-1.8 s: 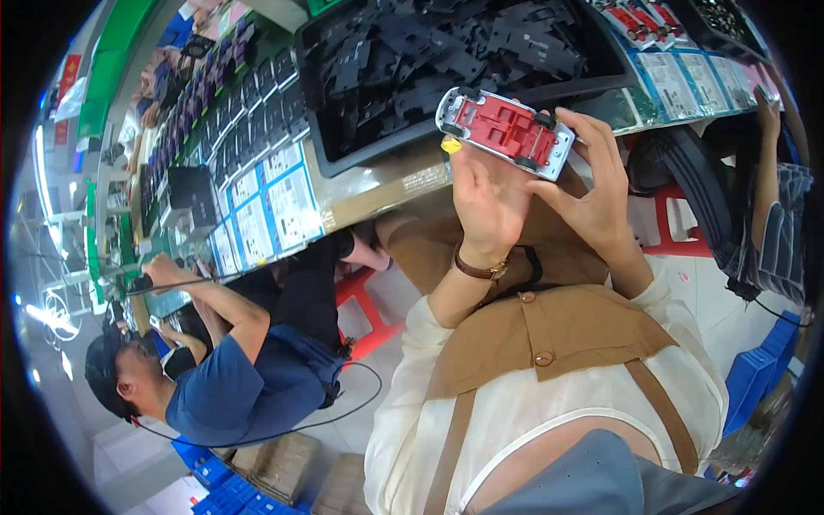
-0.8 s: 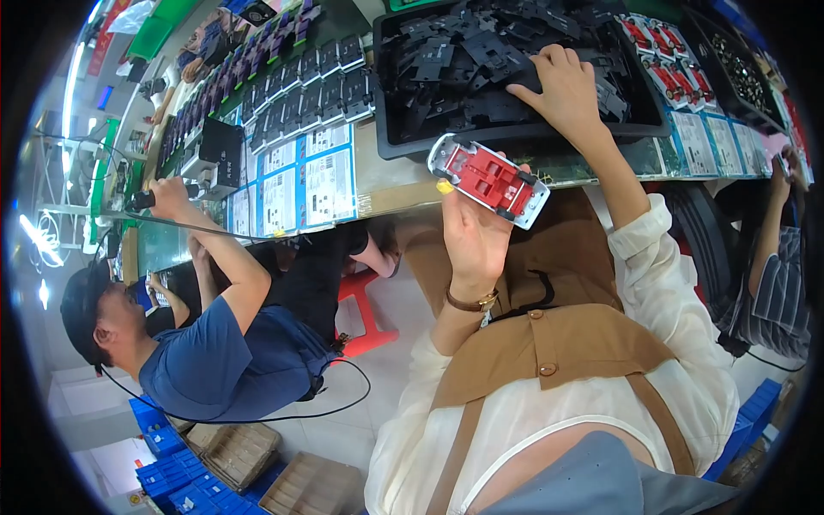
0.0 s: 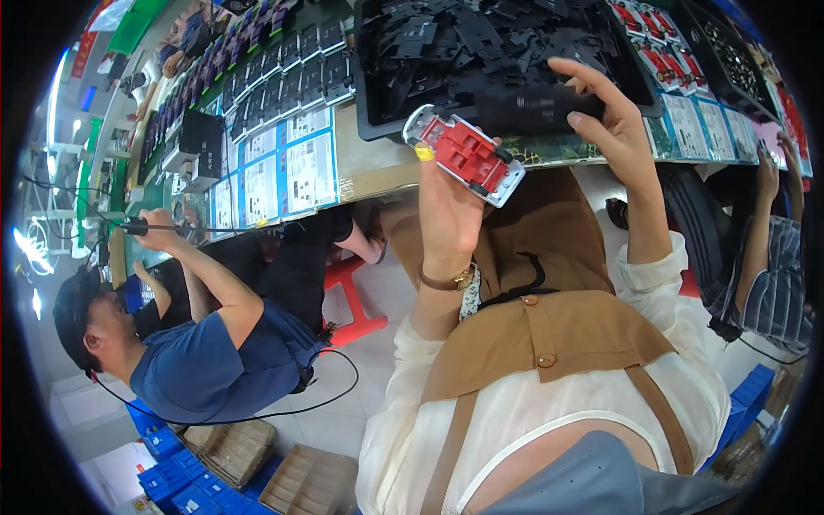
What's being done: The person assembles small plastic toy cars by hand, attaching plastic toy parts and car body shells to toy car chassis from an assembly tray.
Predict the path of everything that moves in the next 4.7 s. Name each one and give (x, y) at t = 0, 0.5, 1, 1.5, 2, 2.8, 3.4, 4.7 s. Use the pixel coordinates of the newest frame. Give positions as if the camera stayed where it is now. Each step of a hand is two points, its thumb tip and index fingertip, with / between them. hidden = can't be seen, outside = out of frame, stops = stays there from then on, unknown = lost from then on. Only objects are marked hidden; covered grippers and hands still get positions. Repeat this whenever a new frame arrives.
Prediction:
white toy car with red interior: (463, 154) (490, 164) (482, 173) (477, 161) (472, 163) (478, 161) (485, 169) (224, 159)
black plastic chassis plate: (534, 109) (570, 135) hidden hidden hidden hidden hidden hidden
black plastic chassis plate: hidden hidden hidden (533, 56) (556, 79) (480, 161) (484, 170) (224, 158)
left hand: (417, 152)/(452, 124) (448, 155)/(483, 135) (444, 163)/(477, 145) (438, 154)/(468, 132) (431, 158)/(463, 134) (477, 163)/(466, 138) (474, 173)/(468, 147) (220, 155)/(209, 154)
right hand: (574, 125)/(558, 73) (577, 114)/(558, 77) (536, 29)/outside (537, 71)/(552, 46) (553, 104)/(564, 62) (504, 196)/(514, 139) (506, 187)/(502, 174) (529, 174)/(515, 150)

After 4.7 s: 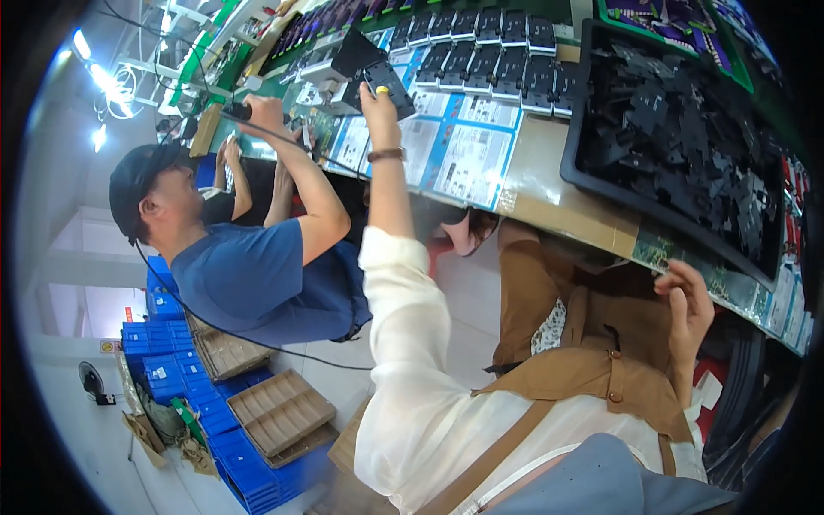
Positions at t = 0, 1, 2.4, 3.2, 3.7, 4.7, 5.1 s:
white toy car with red interior: (381, 93) (409, 62) hidden hidden hidden hidden hidden
black plastic chassis plate: (381, 91) (410, 61) hidden hidden hidden hidden hidden
white toy car with red interior: hidden (767, 244) (661, 246) (648, 259) (648, 254) (653, 259) (643, 256)
black plastic chassis plate: hidden hidden hidden hidden (755, 201) (656, 260) (645, 257)
left hand: (380, 87)/(366, 79) (409, 57)/(407, 53) (620, 234)/(660, 206) (645, 312)/(643, 215) (648, 309)/(647, 216) (654, 282)/(652, 228) (648, 277)/(635, 222)
right hand: (673, 290)/(674, 262) (765, 270)/(784, 264) (780, 209)/(781, 206) (737, 192)/(746, 177) (749, 212)/(766, 188) (654, 298)/(689, 264) (661, 299)/(692, 261)

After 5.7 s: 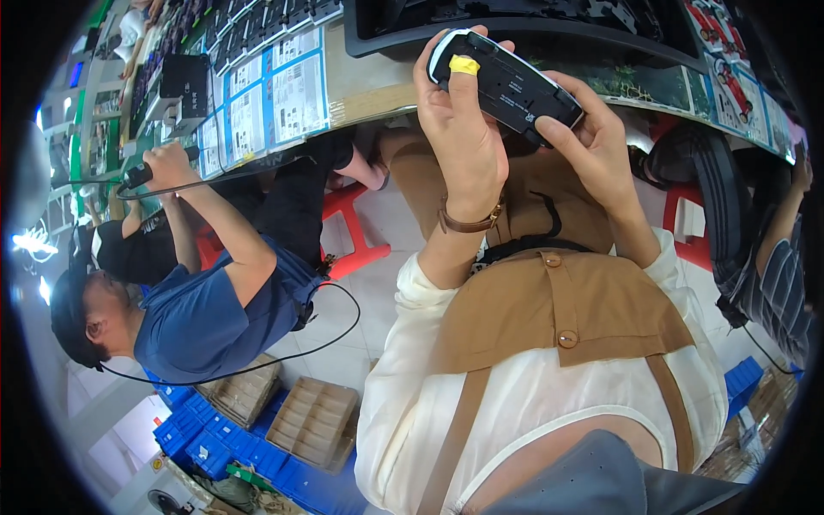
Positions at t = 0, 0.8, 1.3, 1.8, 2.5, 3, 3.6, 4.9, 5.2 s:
white toy car with red interior: (505, 88) (496, 76) (442, 74) (331, 58) (350, 67) (359, 57) stops
black plastic chassis plate: (505, 89) (496, 78) (442, 74) (331, 57) (350, 65) (359, 56) stops
white toy car with red interior: hidden hidden hidden hidden (706, 22) (694, 27) (616, 26) (510, 82) (511, 79)
left hand: (463, 62)/(451, 34) (473, 78)/(471, 64) (420, 82)/(398, 61) (319, 59)/(307, 49) (334, 78)/(326, 52) (322, 85)/(311, 63) (552, 54)/(569, 18) (444, 74)/(503, 42) (435, 71)/(501, 39)
right hand: (539, 121)/(542, 80) (546, 112)/(540, 76) (507, 104)/(499, 59) (587, 94)/(577, 76) (717, 63)/(731, 60) (682, 25)/(701, 20) (627, 58)/(643, 18) outside outside

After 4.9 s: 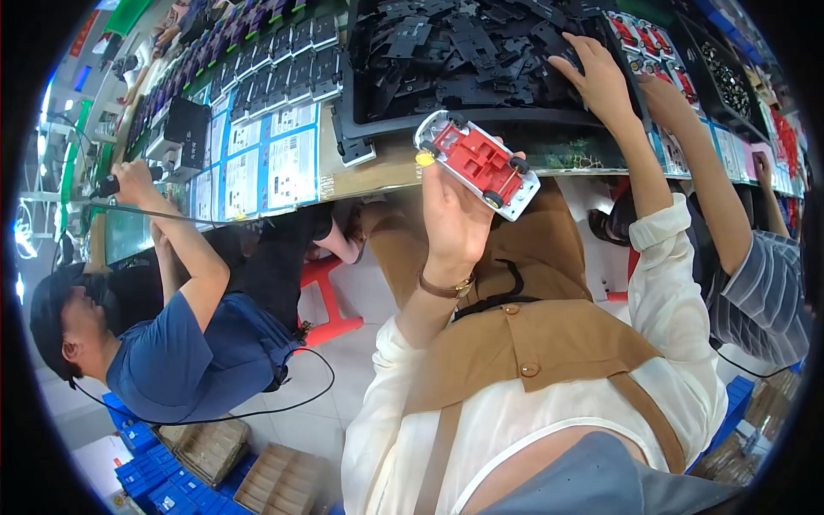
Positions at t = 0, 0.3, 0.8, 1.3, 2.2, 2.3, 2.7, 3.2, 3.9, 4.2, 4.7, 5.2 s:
white toy car with red interior: (478, 165) (479, 162) (479, 167) (479, 165) (487, 157) (486, 159) (481, 164) (481, 162) (473, 172) (480, 166) (445, 166) (318, 137)
black plastic chassis plate: hidden hidden hidden (570, 73) (493, 156) (491, 158) (481, 164) (480, 163) (474, 173) (481, 166) (447, 165) (318, 136)
left hand: (425, 158)/(474, 130) (418, 155)/(472, 128) (416, 163)/(469, 131) (414, 162)/(470, 129) (478, 159)/(482, 135) (490, 160)/(487, 138) (475, 164)/(473, 136) (469, 160)/(469, 135) (450, 155)/(447, 137) (459, 169)/(457, 146) (430, 185)/(426, 158) (305, 137)/(309, 127)
right hand: (555, 64)/(568, 34) (563, 53)/(578, 28) (561, 63)/(574, 39) (561, 76)/(560, 49) (497, 182)/(507, 134) (497, 185)/(507, 133) (519, 172)/(508, 154) (507, 195)/(507, 154) (513, 199)/(506, 160) (514, 194)/(510, 156) (488, 195)/(478, 158) (601, 177)/(594, 154)

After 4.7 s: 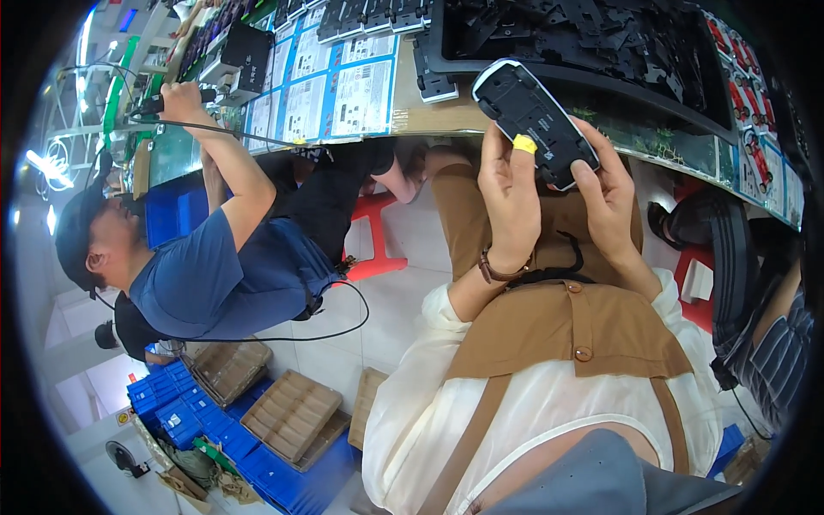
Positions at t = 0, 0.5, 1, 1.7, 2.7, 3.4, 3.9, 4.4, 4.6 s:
white toy car with red interior: (536, 124) (393, 72) (375, 78) (403, 73) stops
black plastic chassis plate: (536, 124) (393, 71) (375, 77) (403, 72) stops
white toy car with red interior: (757, 161) (757, 161) (757, 161) (766, 181) (564, 128) hidden hidden (541, 129) (546, 128)
black plastic chassis plate: hidden hidden hidden hidden hidden (596, 12) (625, 2) hidden hidden
left hand: (522, 140)/(521, 111) (380, 70)/(385, 61) (365, 73)/(358, 64) (608, 145)/(612, 111) (510, 118)/(557, 94) unknown
right hand: (577, 165)/(573, 124) (683, 178)/(681, 152) (745, 185)/(774, 187) (760, 202)/(785, 201) (695, 47)/(701, 45) (628, 33)/(631, 16) outside (647, 30)/(635, 10) (610, 33)/(639, 10)

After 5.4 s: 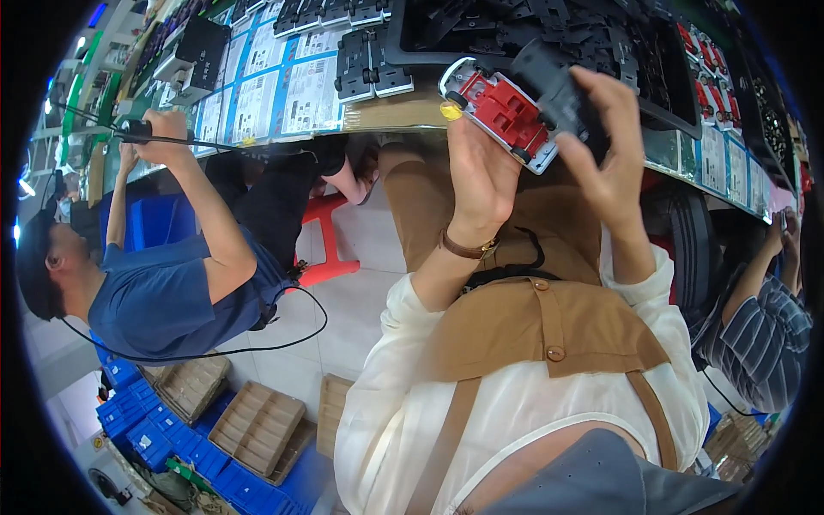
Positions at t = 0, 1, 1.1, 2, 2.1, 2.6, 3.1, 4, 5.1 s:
white toy car with red interior: (500, 115) (519, 127) (521, 129) (525, 124) (526, 123) (457, 92) (247, 46) hidden hidden
black plastic chassis plate: (561, 99) (519, 129) (521, 130) (524, 125) (525, 124) (456, 92) (247, 44) hidden hidden
white toy car with red interior: hidden hidden hidden (720, 157) (720, 157) (720, 157) (720, 157) (716, 163) (537, 108)
left hand: (445, 106)/(497, 79) (509, 108)/(509, 88) (506, 105)/(508, 86) (505, 92)/(511, 79) (507, 92)/(512, 77) (435, 92)/(426, 65) (237, 42)/(235, 37) (257, 9)/outside (478, 95)/(529, 69)
right hand: (566, 132)/(583, 75) (541, 146)/(537, 123) (542, 148)/(539, 124) (558, 160)/(550, 129) (566, 159)/(553, 128) (553, 159)/(553, 108) (641, 160)/(624, 143) (706, 179)/(739, 183) (679, 48)/(696, 40)

